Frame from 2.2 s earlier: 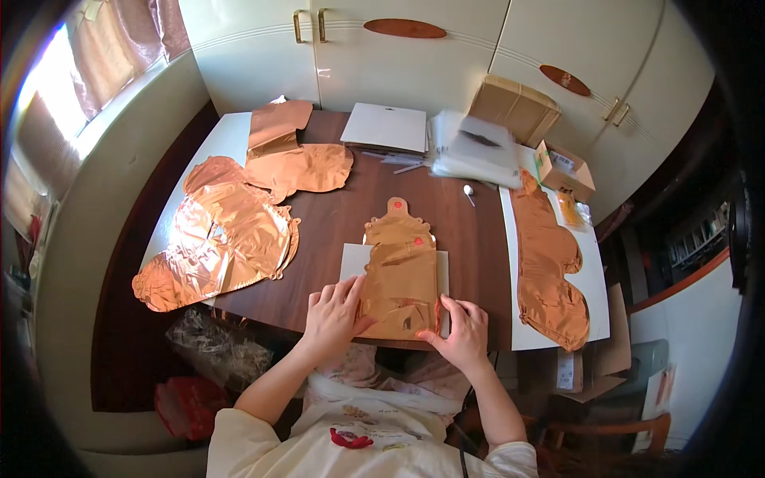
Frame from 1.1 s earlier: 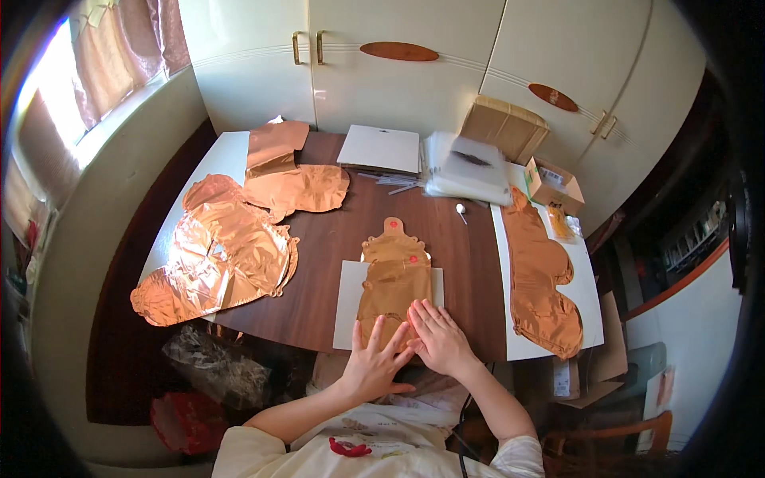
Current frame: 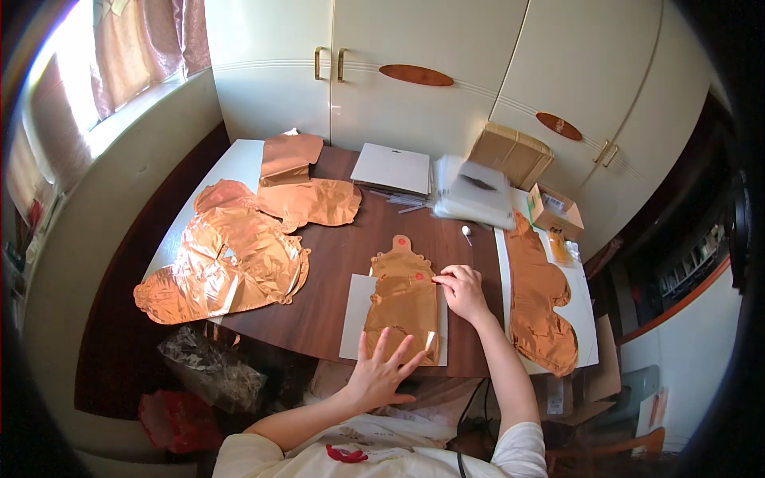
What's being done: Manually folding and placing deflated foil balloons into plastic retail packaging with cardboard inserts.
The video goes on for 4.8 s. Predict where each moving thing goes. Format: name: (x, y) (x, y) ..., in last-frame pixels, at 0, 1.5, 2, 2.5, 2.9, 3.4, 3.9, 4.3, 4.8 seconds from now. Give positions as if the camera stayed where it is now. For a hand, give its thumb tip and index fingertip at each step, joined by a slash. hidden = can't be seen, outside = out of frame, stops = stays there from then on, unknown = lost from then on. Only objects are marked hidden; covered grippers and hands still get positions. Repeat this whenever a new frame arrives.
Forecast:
copper foil balloon with red valve dots: (403, 306) (396, 308) (401, 292) (401, 292) (401, 292) (399, 279) stops
cardboard insert with printed front: (394, 319) (465, 277) (393, 361) (392, 360) (395, 350) (397, 345) stops
right hand: (444, 284)/(437, 279) (524, 263)/(521, 254) (439, 331)/(439, 323) (427, 302)/(431, 281) (423, 295)/(427, 273) (423, 296)/(426, 273) (412, 276)/(421, 250) (418, 291)/(422, 267) (420, 293)/(426, 278)

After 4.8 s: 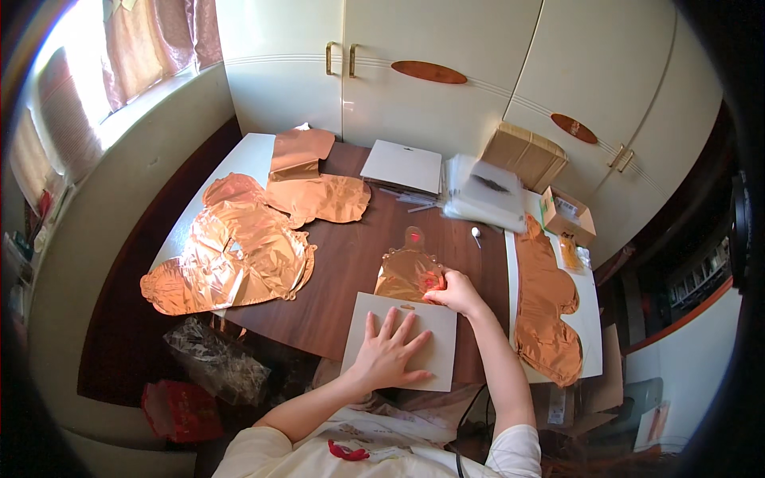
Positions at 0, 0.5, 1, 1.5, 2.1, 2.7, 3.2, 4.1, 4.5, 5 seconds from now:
copper foil balloon with red valve dots: (408, 276) (408, 322) (406, 324) (405, 323) (409, 322) (416, 319) (408, 319) (407, 333) (408, 326) (408, 324)
right hand: (426, 295)/(433, 280) (430, 322)/(431, 316) (424, 332)/(423, 322) (426, 332)/(422, 326) (424, 339)/(417, 332) (435, 329)/(428, 309) (412, 345)/(426, 308) (400, 366)/(415, 323) (407, 345)/(413, 323) (413, 334)/(415, 332)

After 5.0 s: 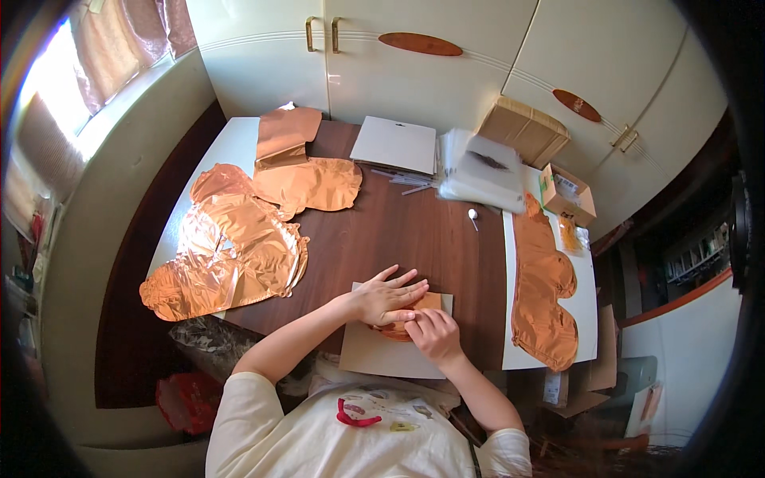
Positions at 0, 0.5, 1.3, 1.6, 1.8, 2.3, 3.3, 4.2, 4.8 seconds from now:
copper foil balloon with red valve dots: (404, 320) (406, 317) (409, 319) (411, 319) (411, 313) (407, 320) (412, 314) (399, 325) (382, 337)
cardboard insert with printed front: (397, 332) (397, 332) (397, 332) (397, 332) (397, 332) (397, 332) (420, 348) (522, 298) (516, 271)
right hand: (410, 323)/(412, 320) (404, 327)/(410, 323) (393, 357)/(399, 340) (396, 375)/(401, 343) (397, 376)/(403, 344) (414, 320)/(428, 292) (434, 380)/(431, 373) (550, 330)/(552, 329) (524, 296)/(525, 288)

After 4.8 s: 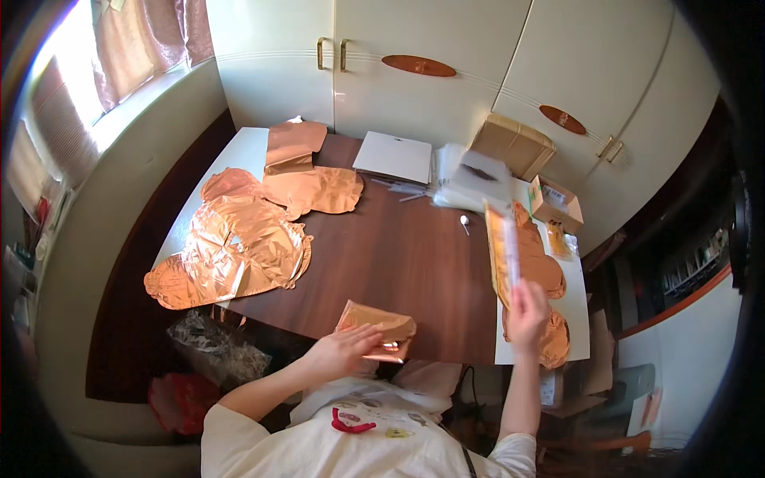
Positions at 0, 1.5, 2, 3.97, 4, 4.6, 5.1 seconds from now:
copper foil balloon with red valve dots: (378, 330) (390, 315) (389, 316) (400, 321) stops
cardboard insert with printed front: (502, 263) (395, 314) (395, 314) (407, 315) stops
left hand: (360, 353)/(374, 333) (373, 311)/(387, 312) (365, 320)/(362, 301) (389, 352)/(383, 319) (389, 352)/(383, 319) (366, 313)/(378, 297) (365, 313)/(374, 302)
right hand: (512, 288)/(512, 281) (418, 333)/(411, 281) (422, 335)/(412, 282) (400, 312)/(404, 280) (399, 315)/(404, 284) (397, 315)/(398, 288) (391, 318)/(399, 286)

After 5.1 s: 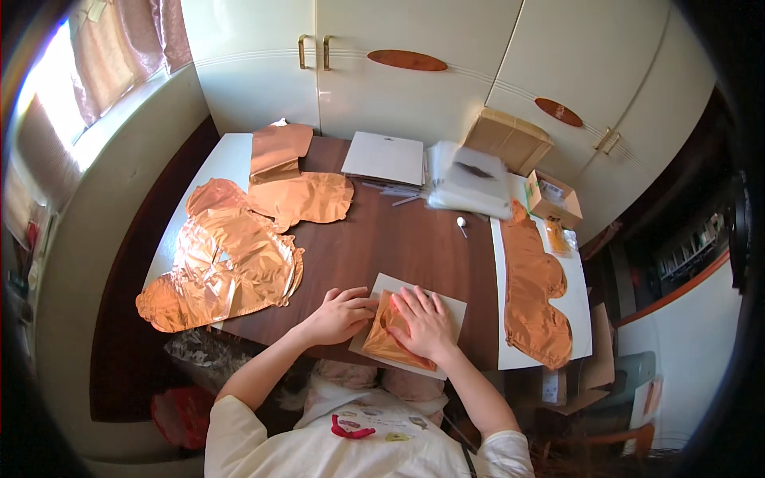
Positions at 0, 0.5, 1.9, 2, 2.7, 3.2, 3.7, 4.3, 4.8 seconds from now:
copper foil balloon with red valve dots: (398, 331) (397, 331) (394, 330) (394, 331) (399, 331) (385, 336) (372, 340) (377, 345) (370, 342)
cardboard insert with printed front: (408, 325) (408, 325) (408, 325) (408, 325) (408, 326) (396, 330) (385, 334) stops
left hand: (363, 324)/(372, 312) (372, 319)/(380, 294) (380, 326)/(389, 293) (380, 329)/(390, 290) (364, 351)/(388, 290) (366, 362)/(365, 308) (368, 369)/(379, 373) (373, 373)/(383, 375) (366, 370)/(376, 374)

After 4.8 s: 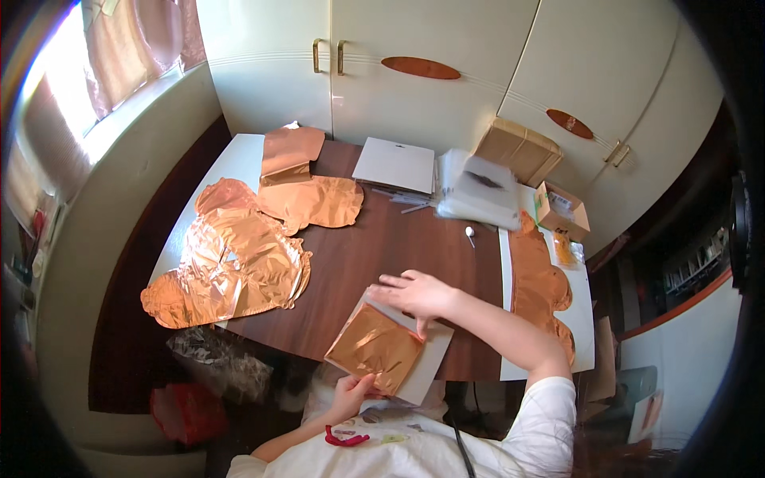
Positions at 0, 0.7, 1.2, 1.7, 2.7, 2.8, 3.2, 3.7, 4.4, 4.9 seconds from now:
copper foil balloon with red valve dots: (375, 349) (340, 350) (336, 348) (320, 339) (356, 346) (356, 347) (357, 347) (353, 345) (357, 346) (363, 348)
cardboard insert with printed front: (391, 345) (357, 349) (353, 345) (335, 333) (372, 342) (372, 343) (374, 342) (369, 339) (371, 341) (376, 342)
clear plastic packaging bag: hidden (481, 189) (441, 251) (432, 280) (403, 290) (402, 291) (397, 289) (389, 298) (384, 308) (387, 322)
left hand: (369, 376)/(379, 381) (330, 377)/(335, 376) (328, 375)/(332, 374) (322, 366)/(325, 364) (355, 371)/(362, 368) (356, 372)/(362, 369) (356, 372)/(362, 369) (357, 371)/(362, 368) (361, 374)/(367, 373) (366, 375)/(371, 373)
right hand: (422, 331)/(373, 289) (483, 204)/(484, 196) (438, 271)/(441, 272) (403, 297)/(409, 297) (378, 309)/(380, 311) (376, 310)/(378, 312) (373, 315)/(375, 317) (380, 328)/(381, 328) (380, 337)/(381, 337) (382, 352)/(384, 351)

